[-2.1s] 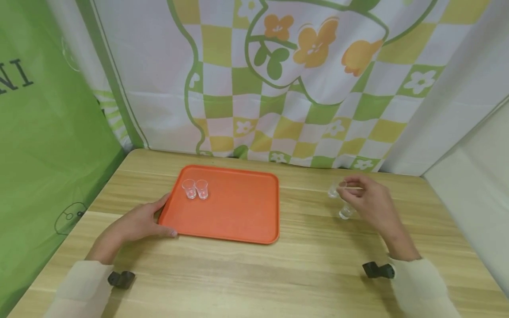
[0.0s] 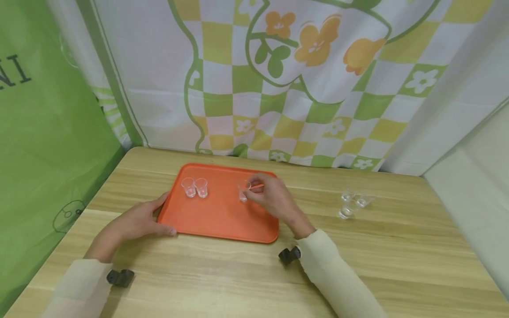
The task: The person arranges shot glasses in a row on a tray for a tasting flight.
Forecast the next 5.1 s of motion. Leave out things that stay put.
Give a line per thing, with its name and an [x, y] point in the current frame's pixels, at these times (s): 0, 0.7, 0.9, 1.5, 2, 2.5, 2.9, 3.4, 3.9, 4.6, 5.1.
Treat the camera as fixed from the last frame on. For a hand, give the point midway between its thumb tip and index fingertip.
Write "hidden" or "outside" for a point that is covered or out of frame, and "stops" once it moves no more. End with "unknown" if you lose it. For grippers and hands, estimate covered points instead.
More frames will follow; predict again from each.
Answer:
clear shot glass: [243, 193] [225, 191] [220, 192] [215, 193] stops
right hand: [248, 189] [230, 188] [226, 188] [221, 189] [220, 188] [219, 186] [219, 186] [219, 185] [221, 185] [239, 196] [268, 201]

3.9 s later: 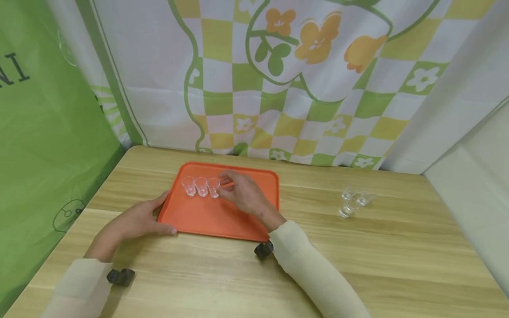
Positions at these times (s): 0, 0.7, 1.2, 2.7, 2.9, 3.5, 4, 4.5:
right hand: [222, 184] [240, 195] [268, 200] [332, 195] [337, 195] [346, 197] [349, 199] [351, 201]

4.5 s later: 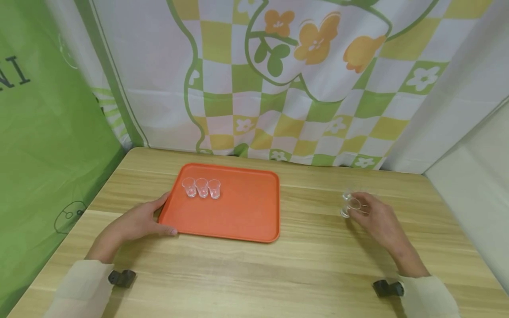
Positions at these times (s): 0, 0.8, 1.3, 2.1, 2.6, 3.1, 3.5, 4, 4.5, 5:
clear shot glass: [349, 208] [350, 208] [347, 209] [331, 207] [312, 205] [298, 201] [286, 197] [272, 195] [258, 194] [246, 194]
right hand: [351, 201] [351, 202] [349, 203] [333, 201] [315, 198] [300, 194] [287, 191] [272, 190] [258, 188] [246, 186]

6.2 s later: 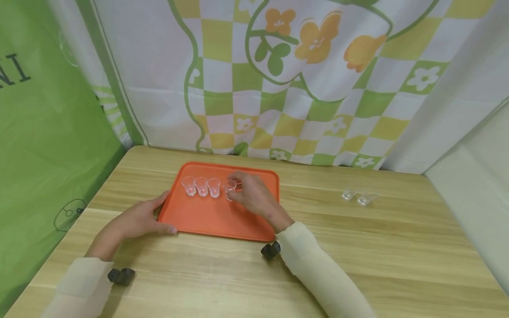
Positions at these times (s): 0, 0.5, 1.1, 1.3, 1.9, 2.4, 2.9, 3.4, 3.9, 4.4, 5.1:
right hand: [230, 186] [230, 186] [228, 185] [228, 185] [227, 185] [230, 183] [247, 185] [276, 190] [308, 191] [332, 189] [367, 186]

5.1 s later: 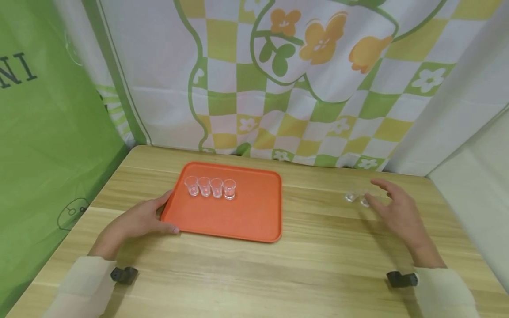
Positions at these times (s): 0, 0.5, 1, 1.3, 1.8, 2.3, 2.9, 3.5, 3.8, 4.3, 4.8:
clear shot glass: [367, 201] [367, 201] [369, 200] [368, 199] [369, 200] [369, 200] [373, 199] [355, 198] [341, 197] [317, 197] [294, 195]
right hand: [370, 187] [371, 187] [370, 191] [370, 191] [370, 193] [370, 193] [373, 192] [356, 192] [341, 192] [316, 192] [294, 190]

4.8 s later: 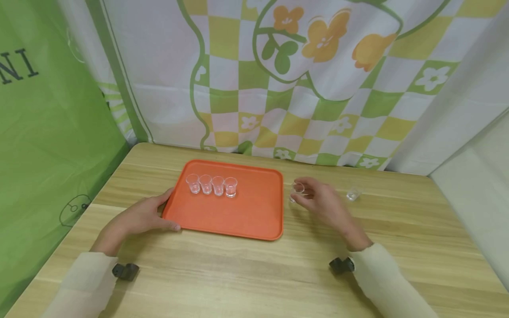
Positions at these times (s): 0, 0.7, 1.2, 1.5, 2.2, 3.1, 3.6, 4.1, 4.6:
clear shot glass: [296, 193] [270, 192] [254, 191] [251, 191] [246, 190] stops
right hand: [295, 189] [268, 191] [254, 189] [250, 189] [246, 187] [244, 188] [243, 189] [251, 187] [281, 186]

